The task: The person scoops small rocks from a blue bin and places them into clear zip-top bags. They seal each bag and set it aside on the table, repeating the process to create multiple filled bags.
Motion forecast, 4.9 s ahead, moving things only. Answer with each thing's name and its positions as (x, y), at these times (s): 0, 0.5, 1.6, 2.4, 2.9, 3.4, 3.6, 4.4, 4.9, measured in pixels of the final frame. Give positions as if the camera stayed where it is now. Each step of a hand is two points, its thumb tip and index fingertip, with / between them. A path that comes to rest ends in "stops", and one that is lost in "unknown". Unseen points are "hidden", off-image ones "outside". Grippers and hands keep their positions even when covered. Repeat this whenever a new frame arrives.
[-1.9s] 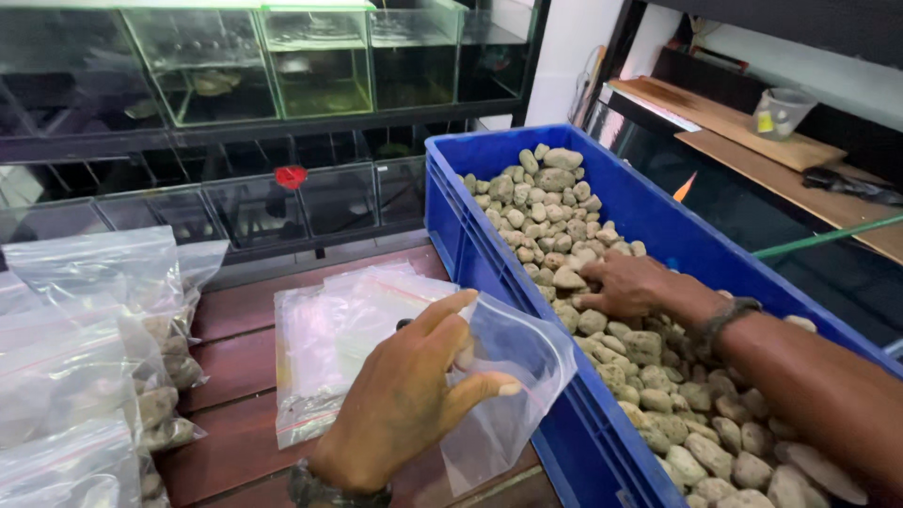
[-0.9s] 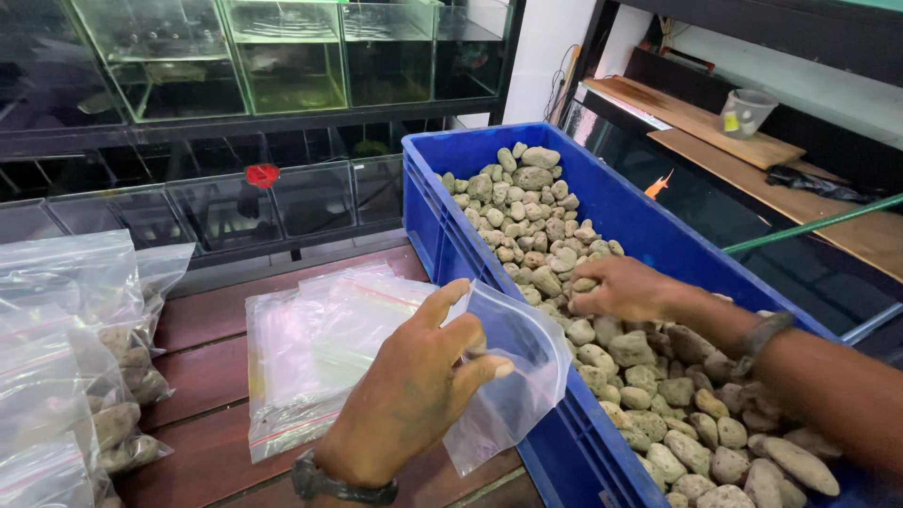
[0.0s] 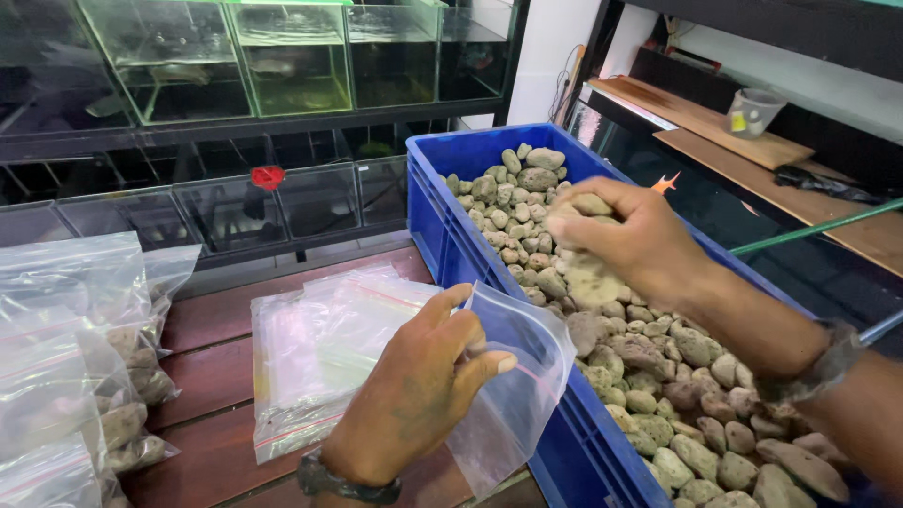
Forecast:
clear zip-top bag: (511, 384) (494, 381) (498, 382) (493, 379) (496, 382) (491, 391) (486, 384) (490, 377) (489, 377)
handful of small rocks: (586, 247) (517, 266) (465, 426) (454, 430) (458, 432) (454, 431) (456, 428) hidden hidden
handful of small rocks: hidden hidden hidden (591, 347) (605, 318) (503, 293) (519, 288) (471, 412) (470, 412)
left hand: (510, 361)/(469, 366) (503, 342)/(452, 360) (502, 361)/(461, 369) (506, 361)/(449, 369) (506, 366)/(455, 372) (496, 358)/(456, 366) (491, 355)/(449, 364) (496, 357)/(454, 365) (494, 356)/(456, 367)
right hand: (551, 222)/(552, 213) (483, 286)/(480, 267) (537, 306)/(527, 331) (583, 385)/(559, 354) (596, 327)/(577, 323) (486, 301)/(480, 279) (491, 316)/(483, 297) (563, 368)/(534, 320) (569, 376)/(531, 319)

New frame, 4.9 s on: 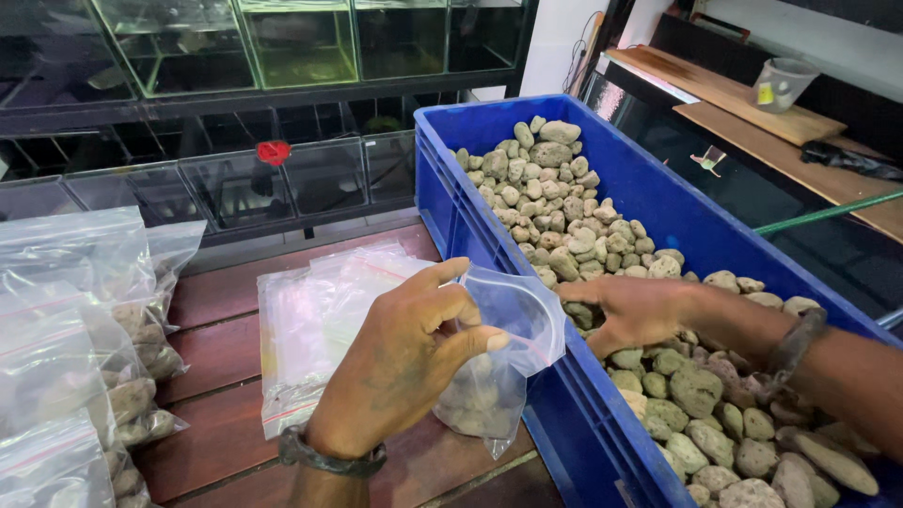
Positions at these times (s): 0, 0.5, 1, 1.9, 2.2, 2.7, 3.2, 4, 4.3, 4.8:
clear zip-top bag: (497, 360) (496, 364) (489, 374) (490, 370) (493, 372) (489, 384) (436, 340) (288, 436) (283, 414) (285, 414)
handful of small rocks: (581, 313) (596, 287) (507, 283) (475, 401) (478, 404) hidden hidden hidden hidden hidden
left hand: (503, 338)/(462, 349) (504, 345)/(466, 353) (502, 343)/(459, 349) (500, 344)/(449, 353) (501, 342)/(449, 354) (495, 345)/(457, 354) (449, 429)/(336, 254) outside/(292, 425) outside/(295, 421) (241, 413)/(269, 394)
right hand: (579, 358)/(540, 300) (602, 316)/(590, 314) (472, 264)/(484, 275) (575, 264)/(576, 279) (620, 354)/(608, 348) (523, 397)/(507, 338) (506, 215)/(497, 220) (341, 352)/(321, 347) (356, 421)/(362, 298) (319, 427)/(311, 356)

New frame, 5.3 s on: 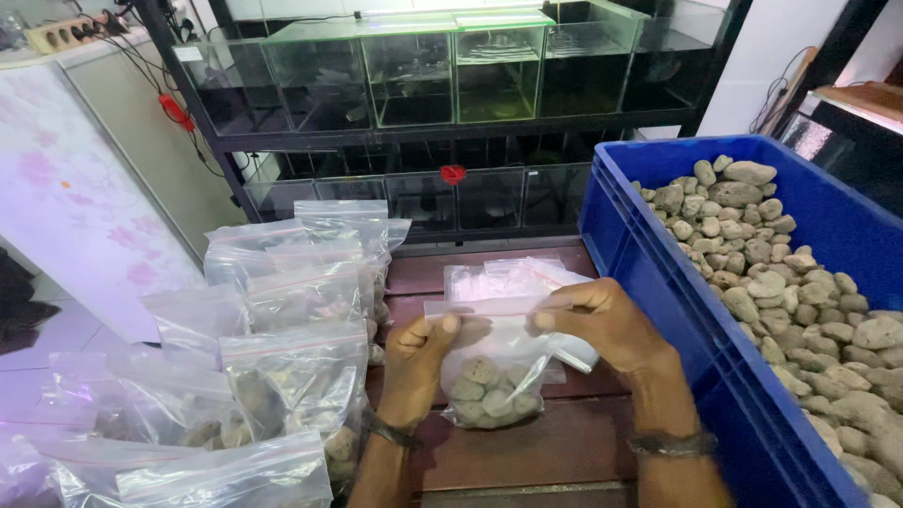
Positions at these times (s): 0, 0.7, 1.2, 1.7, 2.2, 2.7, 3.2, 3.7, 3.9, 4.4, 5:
clear zip-top bag: (492, 361) (488, 369) (492, 377) (495, 370) (496, 367) (497, 357) (477, 357) (480, 339) (420, 261) (264, 338) (266, 332)
left hand: (456, 320)/(473, 319) (479, 338)/(484, 329) (489, 344)/(491, 339) (459, 330)/(476, 335) (446, 324)/(466, 320) (474, 336)/(482, 332) (432, 331)/(450, 328) outside (304, 506)/(211, 474) (286, 507)/(218, 479) outside/(208, 462)
right hand: (536, 322)/(529, 325) (512, 318)/(513, 328) (496, 341)/(498, 347) (537, 327)/(536, 333) (557, 322)/(567, 334) (554, 305)/(552, 308) (476, 387)/(451, 345) (470, 335)/(458, 334) (415, 274)/(406, 266) (236, 347)/(239, 334) (235, 340)/(248, 336)

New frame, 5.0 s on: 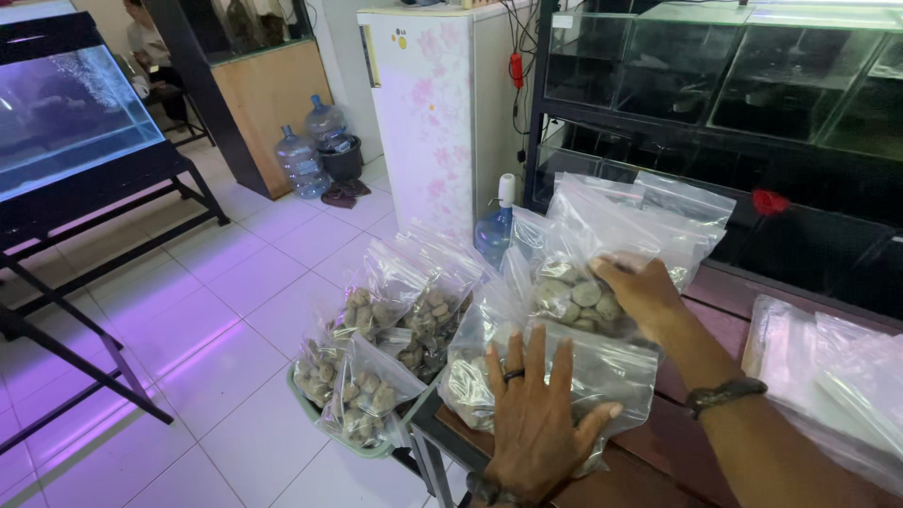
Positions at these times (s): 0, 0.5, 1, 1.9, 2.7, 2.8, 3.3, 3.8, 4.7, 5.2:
clear zip-top bag: hidden hidden outside outside (863, 432) (855, 427) (761, 351) (752, 384) stops
left hand: (619, 405)/(565, 341) (666, 383)/(628, 327) (891, 483)/(868, 457) outside (886, 411)/(889, 423) (896, 404)/(897, 421) (865, 372)/(835, 401) (833, 376)/(834, 397) (839, 380)/(836, 393) (843, 382)/(841, 394)
right hand: (593, 263)/(592, 265) (678, 270)/(672, 260) outside outside outside outside outside (867, 394)/(864, 387) (866, 392)/(845, 399) (839, 409)/(838, 391)

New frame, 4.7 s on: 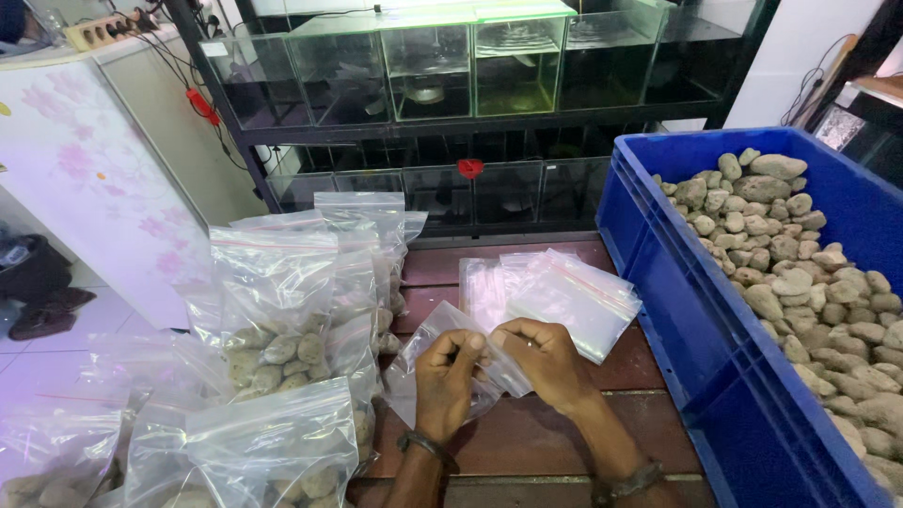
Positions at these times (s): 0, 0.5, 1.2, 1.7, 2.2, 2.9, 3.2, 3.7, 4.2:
clear zip-top bag: (449, 361) (448, 362) (438, 350) (446, 340) (451, 342) (487, 327) (455, 301) (573, 323) (692, 361)
left hand: (477, 337)/(485, 344) (477, 339)/(484, 346) (479, 332)/(485, 346) (489, 334)/(491, 348) (477, 335)/(477, 355) (485, 322)/(474, 341) (484, 303)/(486, 301) (588, 306)/(555, 292) (720, 332)/(671, 324)
right hand: (495, 337)/(489, 348) (485, 360)/(483, 344) (493, 334)/(487, 336) (494, 338)/(489, 340) (507, 333)/(510, 343) (514, 335)/(514, 312) (488, 279)/(481, 276) (590, 291)/(569, 285) (786, 256)/(792, 266)

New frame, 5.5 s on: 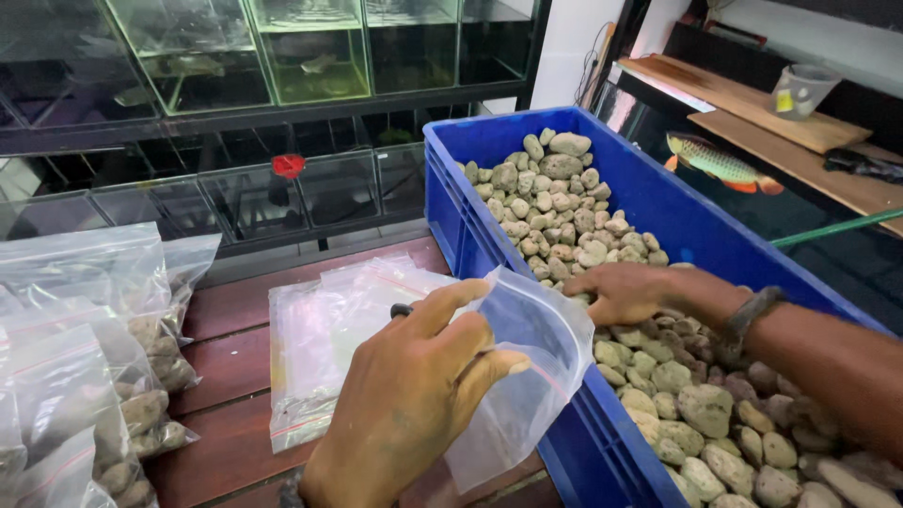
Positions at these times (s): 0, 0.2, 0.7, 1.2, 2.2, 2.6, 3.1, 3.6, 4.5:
clear zip-top bag: (519, 374) (518, 367) (510, 370) (502, 385) (505, 361) (510, 365) stops
handful of small rocks: hidden (585, 303) (603, 261) (526, 267) (470, 422) stops
handful of small rocks: hidden hidden hidden hidden hidden (601, 350) (617, 359) (613, 360) (606, 271)
left hand: (518, 358)/(473, 356) (514, 354)/(468, 356) (512, 349)/(465, 350) (514, 341)/(475, 346) (510, 340)/(467, 348) (519, 345)/(472, 352) (521, 351)/(474, 355) (520, 351)/(468, 359) (508, 354)/(474, 363)
right hand: (566, 325)/(561, 316) (562, 333)/(553, 310) (590, 286)/(591, 283) (504, 316)/(514, 315) (604, 406)/(555, 333) (591, 404)/(544, 350) (625, 374)/(607, 337) (587, 399)/(552, 365) (591, 287)/(598, 300)

